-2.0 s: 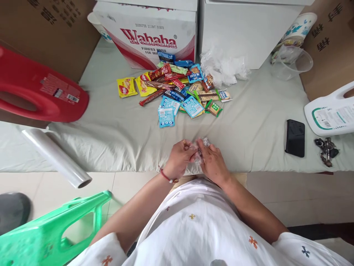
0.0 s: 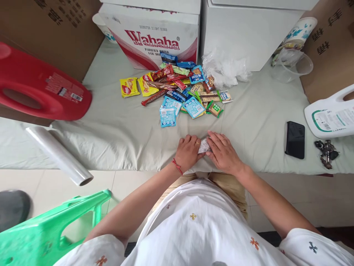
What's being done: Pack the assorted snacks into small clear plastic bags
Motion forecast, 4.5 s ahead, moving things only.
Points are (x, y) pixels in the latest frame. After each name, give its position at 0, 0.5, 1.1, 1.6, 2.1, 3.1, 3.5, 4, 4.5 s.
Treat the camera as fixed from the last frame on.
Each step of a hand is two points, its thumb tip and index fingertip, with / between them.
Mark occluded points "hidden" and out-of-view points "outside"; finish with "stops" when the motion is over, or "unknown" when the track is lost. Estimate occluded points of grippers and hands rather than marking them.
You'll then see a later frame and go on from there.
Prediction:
plastic-wrapped brown snack bundle: (204, 147) (201, 150) (248, 133) (273, 82) (280, 84) stops
clear plastic bag: hidden hidden hidden hidden (222, 82) (202, 136) (194, 140) (199, 145) (205, 149)
left hand: (207, 152)/(199, 144) (200, 154)/(201, 143) (160, 153)/(160, 145) (161, 153)/(160, 146) (155, 155)/(156, 159) (193, 134)/(194, 136) (183, 132)/(185, 133) (190, 135)/(187, 135) (195, 137)/(196, 144)
right hand: (206, 154)/(203, 139) (205, 153)/(202, 142) (250, 138)/(253, 129) (245, 97)/(246, 91) (223, 87)/(221, 82) (222, 131)/(216, 130) (208, 144)/(209, 141) (209, 138)/(209, 141) (213, 139)/(215, 143)

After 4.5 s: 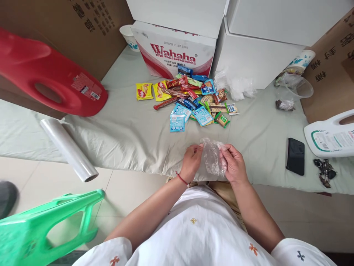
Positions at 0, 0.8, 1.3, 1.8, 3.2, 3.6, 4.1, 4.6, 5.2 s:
clear plastic bag: (212, 157) (217, 155) (216, 149) (212, 151) (215, 149) (218, 156) (210, 155) (211, 156) (207, 154)
light blue snack packet: (203, 116) (203, 116) (203, 116) (203, 116) (203, 116) (203, 116) (203, 116) (208, 112) (175, 123)
pair of light blue snack packets: (179, 119) (179, 119) (179, 119) (179, 119) (179, 119) (179, 119) (179, 119) (179, 119) (174, 125)
left hand: (203, 145)/(203, 151) (188, 139)/(187, 144) (191, 136)/(189, 140) (204, 157)/(200, 154) (204, 144)/(205, 137) (201, 159)/(196, 143) (199, 152)/(199, 139) (197, 158)/(196, 144) (196, 158)/(196, 145)
right hand: (222, 147)/(222, 152) (249, 148)/(248, 147) (207, 160)/(203, 161) (206, 156)/(202, 157) (226, 133)/(227, 138) (242, 133)/(242, 135) (214, 142)/(212, 142) (203, 119)/(209, 105) (179, 121)/(168, 122)

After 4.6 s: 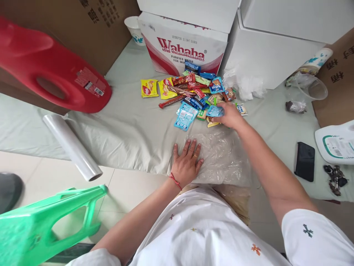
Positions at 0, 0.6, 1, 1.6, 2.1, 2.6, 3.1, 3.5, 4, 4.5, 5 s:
light blue snack packet: (215, 112) (180, 122) (182, 113) (182, 114) (200, 130) (209, 156) (207, 160) (207, 162) (205, 158) (210, 160) (215, 158)
pair of light blue snack packets: (186, 117) (179, 124) (182, 115) (182, 114) (200, 131) (209, 156) (207, 161) (207, 162) (205, 159) (210, 161) (215, 159)
right hand: (210, 118)/(216, 104) (184, 120)/(173, 121) (182, 121)/(183, 106) (184, 120)/(189, 109) (204, 140)/(200, 121) (214, 166)/(207, 146) (209, 168)/(202, 151) (208, 171)/(199, 155) (206, 167)/(199, 153) (209, 168)/(203, 157) (214, 123)/(211, 116)

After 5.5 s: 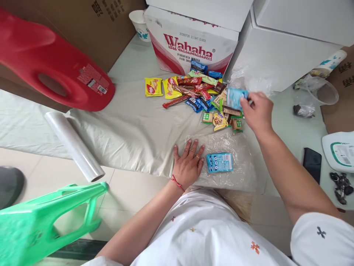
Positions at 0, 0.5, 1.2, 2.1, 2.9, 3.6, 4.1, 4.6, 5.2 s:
clear plastic bag: (224, 161) (220, 161) (215, 160) (235, 163) (237, 169) (236, 173) (238, 177) (228, 166) (223, 168)
blue snack packet with printed front: (237, 98) (220, 162) (219, 160) (228, 158) (227, 160) (225, 162) (222, 161) (218, 161) (218, 162)
left hand: (203, 159)/(205, 146) (203, 159)/(206, 147) (194, 141)/(190, 131) (226, 157)/(223, 141) (213, 168)/(218, 167) (221, 157)/(225, 162) (208, 177)/(224, 163) (208, 181)/(208, 157) (174, 171)/(178, 173)
right hand: (238, 100)/(238, 103) (230, 159)/(230, 153) (221, 171)/(214, 160) (222, 174)/(210, 162) (219, 177)/(210, 163) (222, 191)/(210, 182) (223, 206)/(212, 201) (217, 176)/(215, 160) (217, 176)/(213, 163)

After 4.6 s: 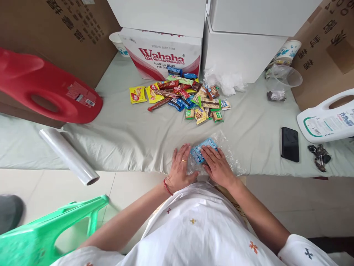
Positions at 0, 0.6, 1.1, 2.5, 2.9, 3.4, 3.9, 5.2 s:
clear plastic bag: (212, 153) (208, 156) (209, 155) (207, 159) (201, 159) (192, 154) (195, 155) (209, 152)
left hand: (196, 170)/(192, 147) (162, 164)/(167, 166) (185, 155)/(182, 147) (198, 161)/(209, 161) (200, 183)/(199, 157) (171, 152)/(168, 155) (205, 159)/(211, 149) (202, 156)/(206, 143)
right hand: (204, 165)/(200, 150) (204, 165)/(198, 153) (206, 166)/(200, 155) (212, 145)/(208, 145) (209, 146)/(205, 146) (208, 145)/(205, 146) (209, 146)/(205, 146) (247, 132)/(247, 134)

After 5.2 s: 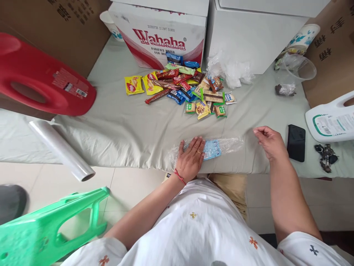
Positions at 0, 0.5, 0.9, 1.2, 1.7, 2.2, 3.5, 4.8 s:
clear plastic bag: (210, 149) (208, 150) (209, 150) (209, 151) (208, 151) (199, 150) (193, 151) (193, 149)
blue snack packet with printed front: (211, 149) (211, 150) (211, 150) (211, 150) (211, 150) (205, 146) (196, 151) (195, 149)
left hand: (203, 154)/(207, 139) (203, 155)/(208, 141) (204, 154)/(208, 142) (203, 154)/(208, 142) (204, 154)/(208, 142) (201, 153)/(203, 140) (182, 152)/(174, 155) (186, 148)/(190, 142)
right hand: (252, 129)/(251, 131) (232, 146)/(229, 136) (227, 140)/(230, 138) (227, 141)/(231, 136) (223, 141)/(227, 142) (205, 151)/(202, 145) (191, 167)/(188, 150) (195, 165)/(193, 148)

